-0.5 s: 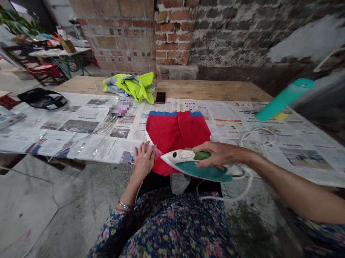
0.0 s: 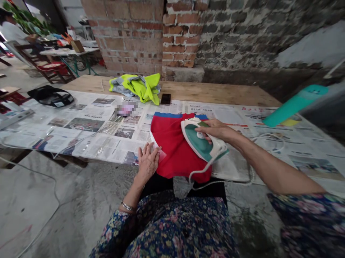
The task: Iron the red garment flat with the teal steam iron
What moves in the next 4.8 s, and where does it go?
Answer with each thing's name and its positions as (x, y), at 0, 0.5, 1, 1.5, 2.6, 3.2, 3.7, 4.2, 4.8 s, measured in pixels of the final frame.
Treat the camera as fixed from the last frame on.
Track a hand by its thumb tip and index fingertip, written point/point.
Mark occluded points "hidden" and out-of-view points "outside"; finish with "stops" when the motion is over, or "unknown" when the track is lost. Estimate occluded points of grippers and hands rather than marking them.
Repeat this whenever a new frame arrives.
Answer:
teal and white steam iron: (203, 140) (187, 151) (182, 128) (169, 139) hidden (245, 154) (213, 135) (185, 130) (172, 127)
left hand: (156, 153)/(161, 148) (155, 153)/(157, 146) (156, 154)/(160, 149) (156, 154)/(157, 150) (154, 152)/(155, 150) (208, 165)/(206, 150) (217, 179)/(221, 175) (167, 157)/(167, 146) (172, 121)/(169, 118)
right hand: (192, 130)/(202, 130) (180, 147)/(191, 145) (170, 119)/(177, 118) (157, 135)/(171, 133) unknown

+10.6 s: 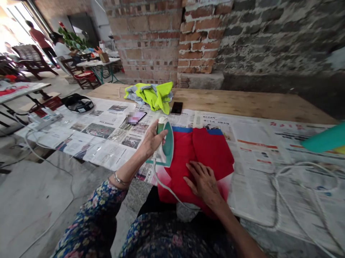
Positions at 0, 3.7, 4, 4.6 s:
teal and white steam iron: (162, 143) hidden (246, 164) (217, 152)
left hand: (168, 131)/(162, 120) (193, 165)/(196, 152) (198, 173)/(209, 162) (215, 204)/(217, 184)

